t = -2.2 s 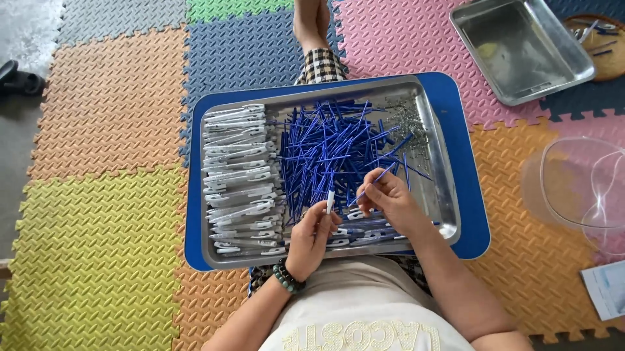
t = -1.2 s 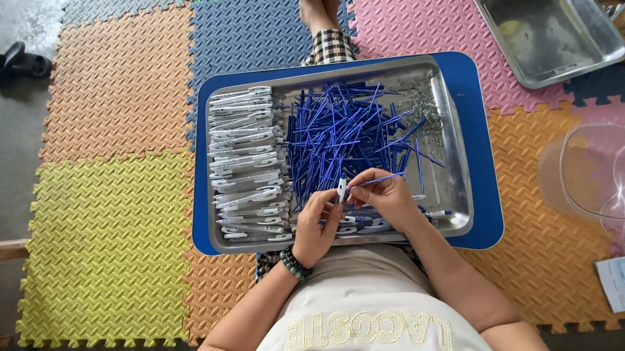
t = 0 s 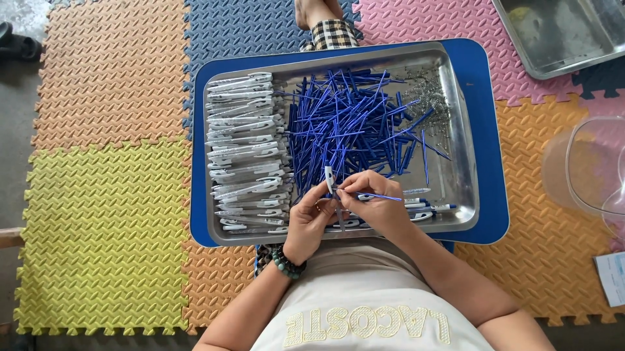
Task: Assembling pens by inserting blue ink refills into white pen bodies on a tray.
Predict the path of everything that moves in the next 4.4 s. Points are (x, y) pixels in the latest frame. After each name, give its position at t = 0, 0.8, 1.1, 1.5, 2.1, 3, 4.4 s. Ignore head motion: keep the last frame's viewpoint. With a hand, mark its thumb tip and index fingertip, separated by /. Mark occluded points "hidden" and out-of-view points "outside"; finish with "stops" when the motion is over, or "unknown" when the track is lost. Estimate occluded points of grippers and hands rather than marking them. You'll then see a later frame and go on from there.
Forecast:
blue ink refill: (373, 196) (379, 178) (370, 160) (352, 171) (359, 160) (386, 148) (444, 128)
white and clear pen body: (335, 197) (331, 196) (338, 202) (345, 207) (344, 209) (297, 196) (238, 136)
left hand: (334, 203)/(331, 179) (331, 200)/(328, 177) (336, 205)/(335, 181) (343, 213)/(346, 188) (342, 213)/(345, 188) (295, 189)/(289, 155) (341, 217)/(340, 208)
right hand: (339, 196)/(346, 194) (350, 175)/(358, 169) (349, 159)/(360, 134) (352, 150)/(349, 159) (367, 146)/(362, 145) (392, 142)/(386, 142) (442, 127)/(430, 133)

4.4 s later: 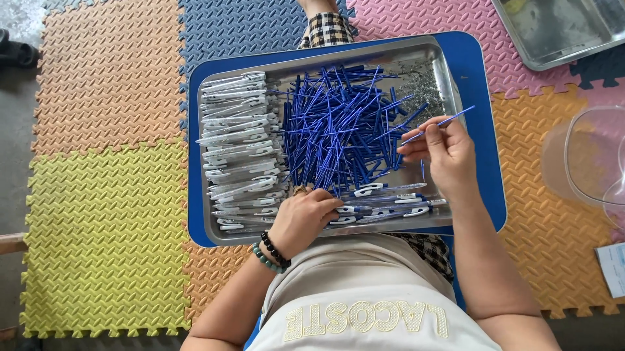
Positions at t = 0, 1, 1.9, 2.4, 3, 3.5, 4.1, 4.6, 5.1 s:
blue ink refill: (438, 125) (378, 193) (372, 211) (367, 159) (356, 174) (357, 168) (344, 182) (353, 172) (358, 171)
white and clear pen body: (350, 208) (333, 197) (335, 198) (328, 200) (339, 221) (327, 219) (316, 230) (312, 228) (311, 223)
left hand: (339, 215)/(338, 207) (337, 205)/(327, 164) (341, 205)/(327, 167) (333, 203)/(323, 171) (341, 228)/(345, 194) (328, 221)/(327, 178) (326, 210)/(332, 194) (318, 208)/(325, 195) (319, 203)/(327, 190)
right hand: (436, 124)/(425, 129) (342, 196)/(348, 192) (340, 199)/(343, 199) (355, 180)/(365, 137) (361, 152)/(355, 158) (358, 158)/(357, 151) (353, 166)/(342, 173) (362, 163)/(348, 165) (366, 156)/(359, 167)

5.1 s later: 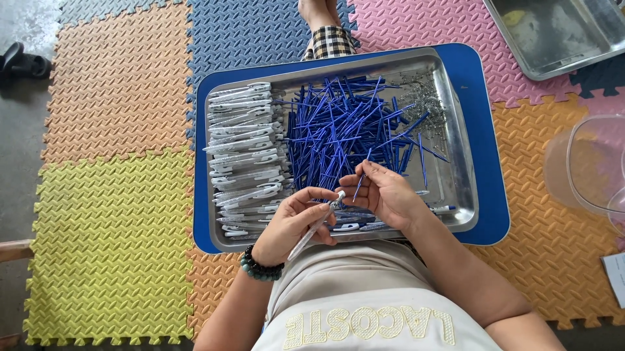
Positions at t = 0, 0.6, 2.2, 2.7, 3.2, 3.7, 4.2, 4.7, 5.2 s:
blue ink refill: (361, 175) (449, 94) (408, 191) (400, 197) (398, 195) (385, 187) (390, 179) (371, 192) (371, 199)
white and clear pen body: (315, 226) (245, 116) (235, 119) stops
white and clear pen body: hidden (393, 201) (394, 197) (390, 203) (382, 201) (361, 188) (340, 206) stops
left hand: (323, 207)/(331, 194) (241, 121)/(248, 114) unknown
right hand: (370, 161)/(363, 172) (460, 76)/(446, 87) (409, 195)/(406, 190) (401, 202)/(395, 197) (396, 201)/(390, 195) (369, 201)/(369, 191) (393, 164)/(380, 193) (345, 197)/(349, 194) (341, 201)/(348, 198)

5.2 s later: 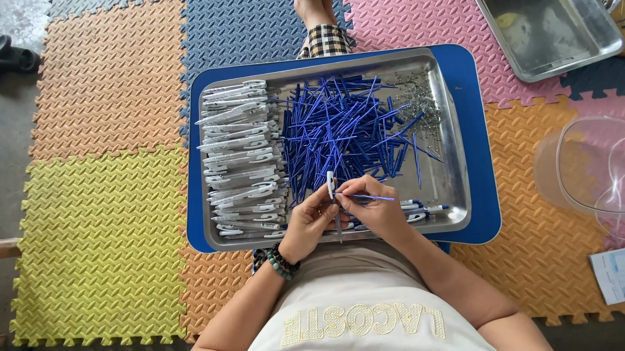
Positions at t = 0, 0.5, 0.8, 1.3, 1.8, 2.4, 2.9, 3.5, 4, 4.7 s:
blue ink refill: (367, 197) (362, 211) (362, 169) (345, 173) (377, 147) (349, 163) (350, 175) (360, 176) (450, 88) (384, 188)
white and clear pen body: (335, 204) (334, 202) (334, 201) (338, 211) (338, 217) (338, 214) (326, 224) (293, 211) (245, 155) (237, 162)
left hand: (335, 206)/(331, 179) (331, 205)/(325, 179) (332, 203)/(329, 178) (335, 211)/(339, 187) (339, 218)/(345, 196) (337, 213)/(341, 191) (326, 212)/(335, 210) (291, 207)/(279, 161) (222, 173)/(243, 155) (297, 182)/(304, 172)
right hand: (337, 199)/(344, 196) (338, 200)/(341, 196) (348, 186)/(357, 144) (340, 171)/(343, 177) (392, 124)/(381, 127) (355, 162)/(346, 158) (358, 167)/(352, 172) (366, 166)/(360, 172) (460, 78)/(454, 81) (381, 190)/(384, 189)

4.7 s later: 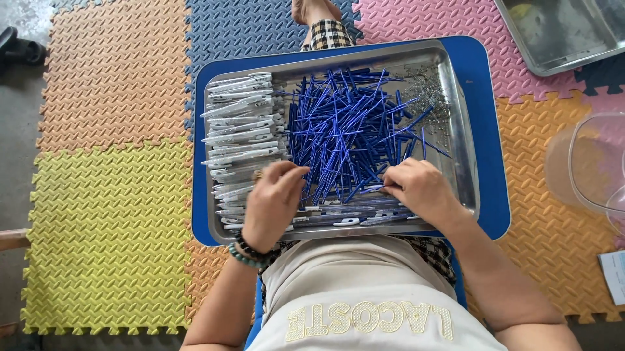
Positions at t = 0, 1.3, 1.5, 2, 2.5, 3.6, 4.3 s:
blue ink refill: (389, 185) (374, 173) (359, 187) (372, 184) (375, 188) (349, 165) (387, 149)
white and clear pen body: (389, 188) (341, 189) (340, 196) (339, 196) (340, 196) (344, 204) (347, 211)
left hand: (300, 179)/(308, 169) (342, 196)/(342, 175) (341, 201)/(339, 183) (340, 203)/(337, 186) (341, 204)/(337, 186) (345, 213)/(345, 192) (348, 219)/(351, 198)
right hand: (386, 187)/(390, 186) (360, 177)/(366, 175) (345, 192)/(351, 189) (344, 191)/(353, 186) (343, 191)/(357, 190) (351, 161)/(350, 162) (395, 126)/(387, 132)

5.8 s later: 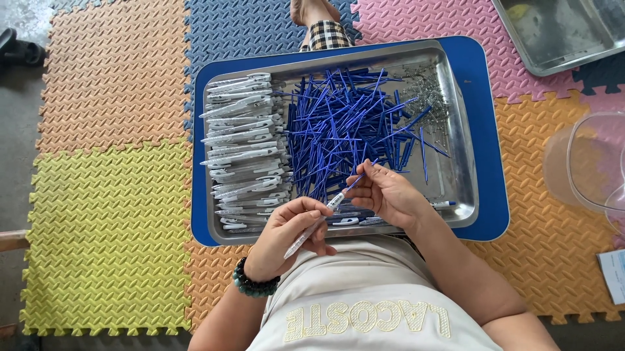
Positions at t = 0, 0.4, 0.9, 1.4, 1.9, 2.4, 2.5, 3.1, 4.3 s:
blue ink refill: (359, 177) (377, 163) (463, 95) (439, 120) (421, 136) (414, 141) (413, 141) (415, 138) (381, 167)
white and clear pen body: (314, 225) (317, 220) (247, 173) (241, 180) stops
white and clear pen body: hidden hidden hidden hidden (333, 208) (333, 206) (335, 203) (334, 203) (322, 195)
left hand: (316, 213)/(327, 211) (315, 225)/(324, 189) (237, 181)/(243, 173) (267, 181)/(277, 169) (310, 211)/(308, 210) (313, 217)/(305, 212) (315, 217)/(306, 212) (312, 223)/(307, 209) (306, 175)/(312, 158)
right hand: (371, 161)/(362, 170) (377, 160)/(376, 157) (450, 90)/(451, 92) (431, 114)/(422, 126) (417, 133)/(405, 138) (391, 149)/(393, 145) (391, 149)/(392, 145) (394, 146)/(395, 143) (353, 179)/(359, 172)

